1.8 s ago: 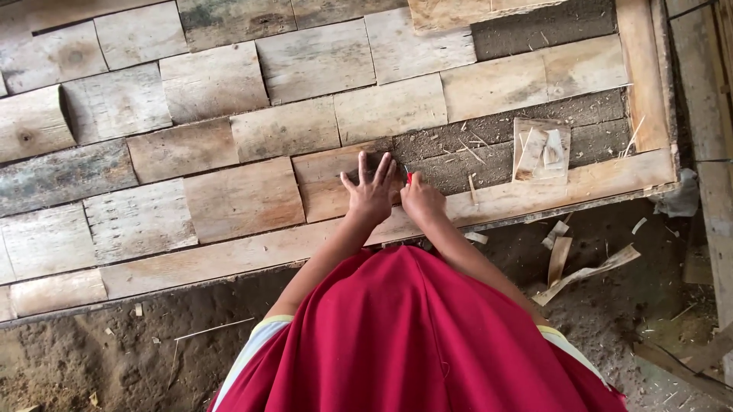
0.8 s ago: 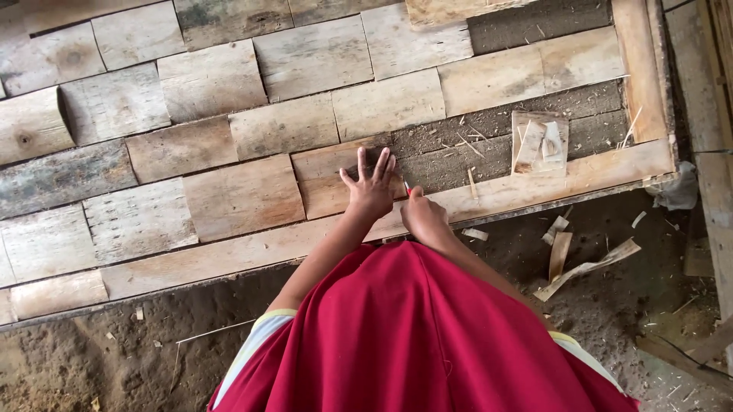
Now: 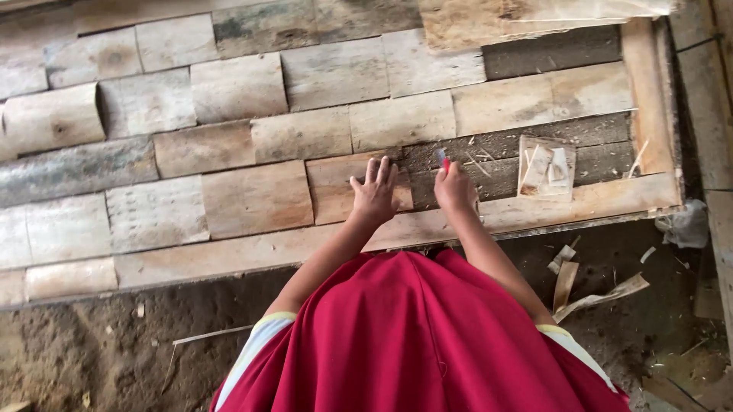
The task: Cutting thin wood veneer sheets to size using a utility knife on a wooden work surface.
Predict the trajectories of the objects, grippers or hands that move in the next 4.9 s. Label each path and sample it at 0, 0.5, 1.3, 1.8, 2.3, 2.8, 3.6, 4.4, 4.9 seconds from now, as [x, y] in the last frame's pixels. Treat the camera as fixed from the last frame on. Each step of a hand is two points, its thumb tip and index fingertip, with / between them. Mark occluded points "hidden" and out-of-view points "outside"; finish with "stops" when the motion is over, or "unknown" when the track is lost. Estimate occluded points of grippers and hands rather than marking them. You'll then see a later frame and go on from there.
red utility knife: [446, 164] [462, 198] [544, 162] [510, 162] [481, 163] [473, 167] [490, 155] [483, 146] [493, 150]
bunch of small veneer scraps: [545, 167] [545, 167] [526, 163] [486, 164] [455, 160] [436, 164] [410, 181] [400, 181] [395, 182]
square pale veneer piece: [546, 171] [546, 171] [531, 164] [492, 164] [467, 165] [458, 169] [459, 154] [455, 145] [471, 149]
left hand: [398, 204]/[393, 168] [416, 194]/[415, 172] [465, 197]/[462, 191] [465, 165]/[464, 165] [462, 173]/[453, 167] [421, 158]/[419, 159] [397, 164]/[421, 171] [382, 165]/[397, 168] [377, 166]/[388, 162]
right hand: [442, 172]/[447, 175] [461, 213]/[466, 204] [518, 182]/[552, 169] [489, 169]/[502, 167] [462, 168]/[473, 176] [461, 183]/[466, 172] [475, 166]/[480, 159] [471, 163]/[476, 159] [480, 165]/[486, 158]

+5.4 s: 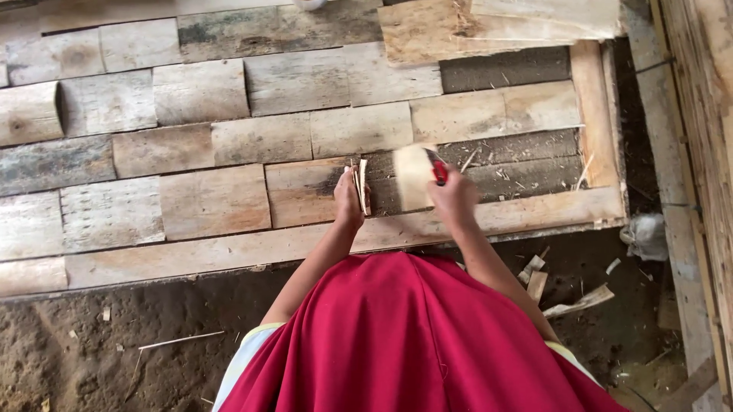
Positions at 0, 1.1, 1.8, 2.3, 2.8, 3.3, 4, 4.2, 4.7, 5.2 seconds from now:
red utility knife: [439, 169] [462, 153] [462, 182] [516, 173] [540, 177] [545, 170] [496, 160] [581, 169] [546, 175] [590, 178]
bunch of small veneer scraps: [362, 187] [378, 190] [381, 188] [385, 191] [391, 196] [407, 186] [420, 190] [420, 188] [433, 188] [435, 185]
square pale veneer piece: [415, 176] [443, 158] [445, 184] [490, 176] [520, 178] [545, 173] [524, 163] [597, 170] [563, 175] [596, 182]
left hand: [347, 170]/[355, 166] [368, 169]/[375, 171] [369, 165]/[376, 169] [374, 168]/[381, 173] [383, 170]/[388, 176] [396, 169]/[402, 171] [409, 171]/[411, 168] [409, 171]/[412, 167] [421, 168]/[425, 167] [422, 166]/[425, 164]
right hand: [430, 184]/[435, 178] [448, 167]/[456, 168] [454, 183]/[453, 188] [500, 182]/[502, 175] [518, 188]/[523, 185] [519, 186]/[519, 185] [479, 176]/[479, 172] [543, 179]/[544, 175] [515, 188]/[514, 191] [556, 191]/[560, 192]

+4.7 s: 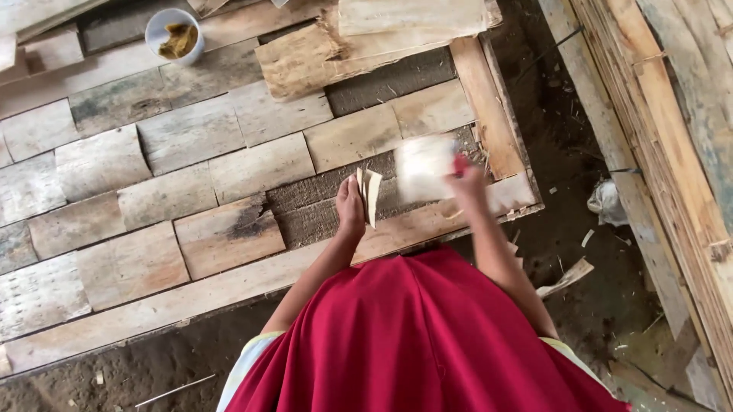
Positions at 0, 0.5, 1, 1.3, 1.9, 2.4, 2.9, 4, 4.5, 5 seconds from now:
red utility knife: [459, 164] [505, 163] [491, 174] [532, 156] [415, 205] [415, 223] stops
bunch of small veneer scraps: [370, 195] [371, 192] [382, 188] [377, 189] [379, 200] [386, 199] [399, 196] [403, 194] [402, 193] [374, 187]
square pale veneer piece: [425, 168] [469, 171] [456, 181] [493, 163] [410, 206] [404, 202] stops
left hand: [352, 178]/[359, 176] [352, 176]/[358, 173] [364, 172]/[373, 177] [361, 172]/[371, 173] [364, 186]/[368, 192] [371, 185]/[370, 184] [385, 178]/[385, 178] [395, 179]/[393, 177] [392, 180]/[391, 177] [358, 178]/[356, 174]
right hand: [447, 180]/[449, 183] [490, 174]/[495, 175] [474, 183]/[477, 181] [492, 172]/[496, 160] [415, 186]/[413, 172] [458, 168]/[455, 149] [461, 183]/[457, 179] [484, 190]/[488, 182] [467, 174]/[468, 173] [479, 176]/[474, 170]

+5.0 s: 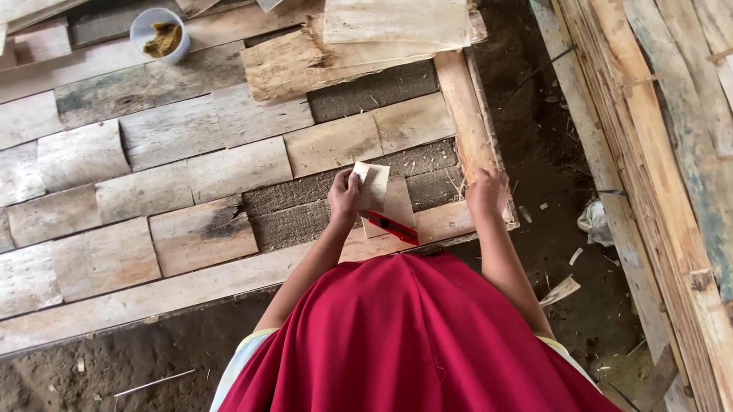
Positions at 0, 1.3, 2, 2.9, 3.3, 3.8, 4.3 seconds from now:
red utility knife: [393, 227] [393, 227] [393, 227] [383, 217] [344, 179] [335, 180] [361, 177]
bunch of small veneer scraps: [371, 185] [407, 204] [406, 191] [431, 183] [419, 182] [396, 189] [422, 185]
square pale veneer piece: [389, 206] [389, 206] [389, 206] [389, 206] [389, 206] [334, 196] [384, 191]
left hand: [355, 175]/[354, 171] [404, 182]/[398, 165] [393, 185]/[392, 171] [381, 221]/[383, 207] [364, 201]/[357, 192] [370, 207]/[367, 200] [387, 195]/[380, 196]
right hand: [478, 179]/[473, 173] [451, 158]/[450, 156] [413, 173]/[422, 170] [427, 175]/[447, 159] [415, 172]/[437, 152] [396, 185]/[418, 162] [415, 178]/[436, 161]

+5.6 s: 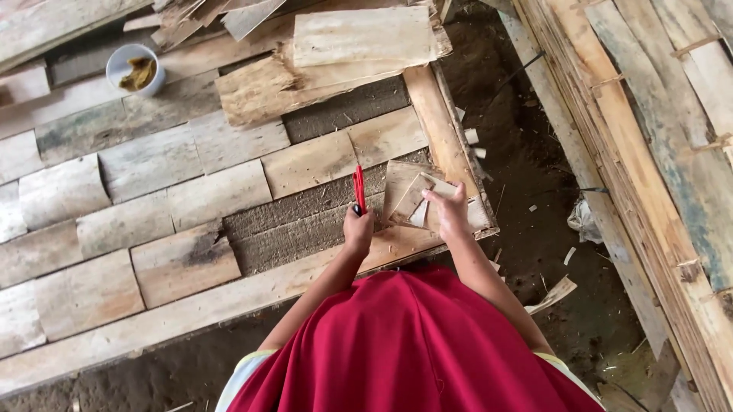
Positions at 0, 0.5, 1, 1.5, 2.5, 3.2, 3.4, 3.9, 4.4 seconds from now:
red utility knife: [359, 191] [378, 189] [429, 172] [405, 103] [362, 115] [429, 78] [422, 78] [392, 114] [369, 132]
bunch of small veneer scraps: [421, 199] [436, 186] [500, 148] hidden hidden hidden hidden hidden hidden
square pale veneer piece: [412, 193] [430, 182] [497, 144] hidden hidden hidden hidden hidden hidden
long veneer sheet with ragged brown end: [360, 71] [360, 71] [360, 71] [360, 71] [336, 100] [338, 93] [326, 83] [281, 88] [285, 129]
left hand: [373, 210]/[369, 214] [388, 210]/[382, 209] [441, 200]/[427, 192] [395, 163]/[392, 146] [355, 136]/[353, 133] [351, 133]/[344, 135] [343, 117]/[340, 119] [328, 124]/[320, 122] [295, 169]/[281, 153]
right hand: [417, 192]/[442, 181] [430, 184]/[456, 171] [486, 150]/[509, 136] [398, 121]/[404, 119] [385, 126]/[377, 106] [420, 94]/[430, 91] [413, 87]/[421, 81] [384, 119]/[395, 116] [370, 126]/[373, 124]

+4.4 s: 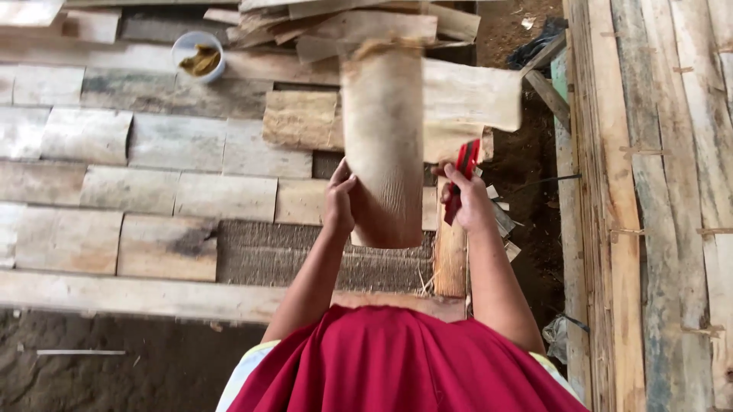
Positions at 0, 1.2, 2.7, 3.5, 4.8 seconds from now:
red utility knife: [462, 177] [390, 256] [387, 232] [384, 232] [322, 225]
long veneer sheet with ragged brown end: [384, 143] [227, 226] [223, 222] [221, 221] [214, 223]
left hand: [355, 177]/[345, 155] [314, 255]/[315, 215] [307, 243]/[310, 215] [307, 244]/[310, 216] [294, 246]/[300, 216]
right hand: [448, 166]/[449, 165] [377, 240]/[383, 244] [370, 240]/[382, 248] [369, 242]/[381, 247] [319, 229]/[311, 212]

